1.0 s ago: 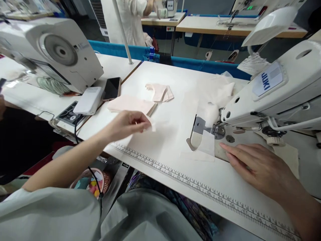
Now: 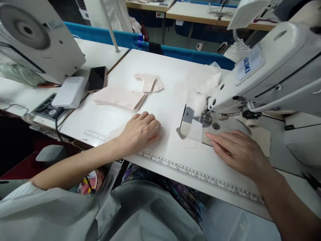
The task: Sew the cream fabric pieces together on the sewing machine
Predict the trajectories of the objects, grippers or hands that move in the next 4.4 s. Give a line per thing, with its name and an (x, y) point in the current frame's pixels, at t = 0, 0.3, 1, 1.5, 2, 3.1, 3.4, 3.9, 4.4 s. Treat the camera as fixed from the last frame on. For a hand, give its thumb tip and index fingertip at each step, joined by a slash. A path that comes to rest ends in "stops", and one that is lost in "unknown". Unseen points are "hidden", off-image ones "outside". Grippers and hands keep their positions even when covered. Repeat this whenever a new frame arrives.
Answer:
cream fabric panel: (138, 137) (144, 137) (171, 138) (173, 136) (172, 137) stops
left hand: (160, 133)/(158, 127) (163, 134)/(157, 135) (202, 126)/(196, 130) (196, 122)/(195, 124) (197, 122)/(194, 123) (198, 122)/(195, 124) (198, 122)/(195, 124) (193, 126)/(189, 121) (168, 131)/(171, 128)
right hand: (214, 143)/(205, 135) (212, 147)/(200, 140) (207, 155)/(193, 149) (205, 149)/(192, 145) (202, 147)/(190, 143) (207, 135)/(203, 130) (207, 134)/(204, 126) (205, 135)/(201, 127) (209, 135)/(200, 128)

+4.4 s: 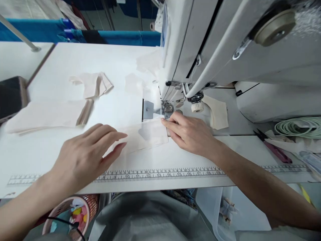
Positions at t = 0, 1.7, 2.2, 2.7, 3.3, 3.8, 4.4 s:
sheer cream lining piece: (230, 145) (230, 145) (230, 145) (239, 149) (210, 157) (174, 163) (157, 168)
left hand: (120, 143)/(125, 136) (124, 147)/(130, 139) (117, 144)/(129, 136) (114, 146)/(120, 143) (161, 200)/(168, 164) (169, 211)/(176, 165) (146, 185)/(144, 184)
right hand: (170, 127)/(162, 121) (170, 128)/(162, 121) (171, 128)/(162, 120) (250, 149)/(243, 141) (232, 186)/(225, 180) (197, 201)/(184, 175) (174, 192)/(161, 176)

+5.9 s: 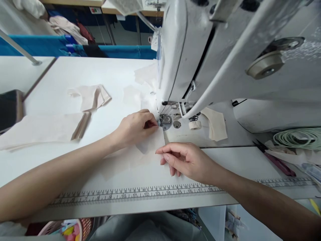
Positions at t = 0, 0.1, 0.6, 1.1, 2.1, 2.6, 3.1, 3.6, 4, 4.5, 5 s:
cream fabric panel: (134, 154) (135, 154) (135, 154) (137, 153) (136, 145) (136, 140) (137, 139) stops
sheer cream lining piece: (140, 147) (141, 147) (141, 147) (142, 148) (141, 143) (141, 139) (141, 138) (141, 137) stops
left hand: (155, 126)/(154, 128) (155, 126)/(154, 127) (156, 126)/(154, 127) (155, 126)/(155, 127) (160, 152)/(160, 137) (160, 146)/(159, 130) (159, 144)/(161, 131) (158, 143)/(159, 130) (157, 142)/(159, 129) (156, 142)/(160, 128) (158, 152)/(160, 140)
right hand: (163, 156)/(155, 156) (164, 155)/(155, 156) (165, 155)/(158, 160) (168, 145)/(163, 134) (165, 148)/(162, 135) (163, 140)/(160, 129) (164, 140)/(162, 128) (164, 139)/(162, 128) (164, 137)/(162, 126) (178, 119)/(183, 125) (173, 141)/(170, 139)

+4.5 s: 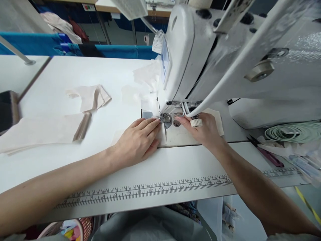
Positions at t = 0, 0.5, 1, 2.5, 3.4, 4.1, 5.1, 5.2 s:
left hand: (158, 140)/(161, 127) (161, 150)/(162, 138) (158, 145)/(159, 146) (159, 144)/(162, 145) (157, 142)/(159, 142) (159, 148)/(164, 144) (160, 148)/(163, 147) (160, 148)/(164, 146)
right hand: (178, 118)/(183, 124) (175, 139)/(171, 137) (171, 143)/(167, 144) (178, 145)/(173, 146) (174, 152)/(168, 148) (175, 152)/(168, 150) (177, 150)/(168, 147) (176, 150)/(168, 148)

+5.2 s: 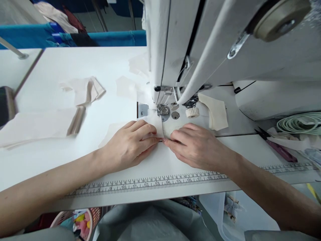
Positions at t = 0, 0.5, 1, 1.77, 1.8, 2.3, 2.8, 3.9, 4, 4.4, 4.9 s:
left hand: (155, 142)/(160, 140) (155, 142)/(161, 138) (157, 139)/(159, 137) (155, 140)/(158, 139) (155, 140)/(158, 139) (155, 141)/(157, 139) (157, 142)/(158, 140) (157, 142)/(161, 141) (157, 142)/(161, 141) (157, 142)/(160, 142) (157, 135)/(159, 133)

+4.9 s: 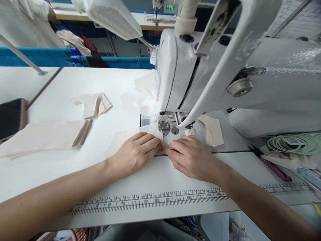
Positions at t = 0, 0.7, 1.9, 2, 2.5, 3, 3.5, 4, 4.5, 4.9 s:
cream fabric panel: (135, 138) (135, 132) (136, 131) (136, 131) (135, 131) (135, 131) (135, 132) (135, 132) (136, 129) (136, 126)
sheer cream lining piece: (142, 135) (141, 130) (142, 129) (142, 129) (141, 129) (141, 129) (142, 130) (142, 130) (142, 128) (142, 124)
left hand: (158, 149)/(161, 147) (156, 141)/(159, 140) (155, 140)/(160, 139) (155, 140)/(159, 138) (156, 141)/(158, 140) (154, 143)/(157, 142) (153, 146)/(159, 142) (157, 152)/(159, 145) (155, 148)/(161, 142) (154, 142)/(160, 134)
right hand: (171, 154)/(164, 151) (171, 148)/(165, 145) (175, 146)/(167, 139) (175, 146)/(166, 138) (173, 147)/(164, 139) (173, 148)/(162, 141) (173, 148)/(163, 144) (173, 148)/(163, 143) (173, 146)/(163, 139) (173, 141)/(162, 132)

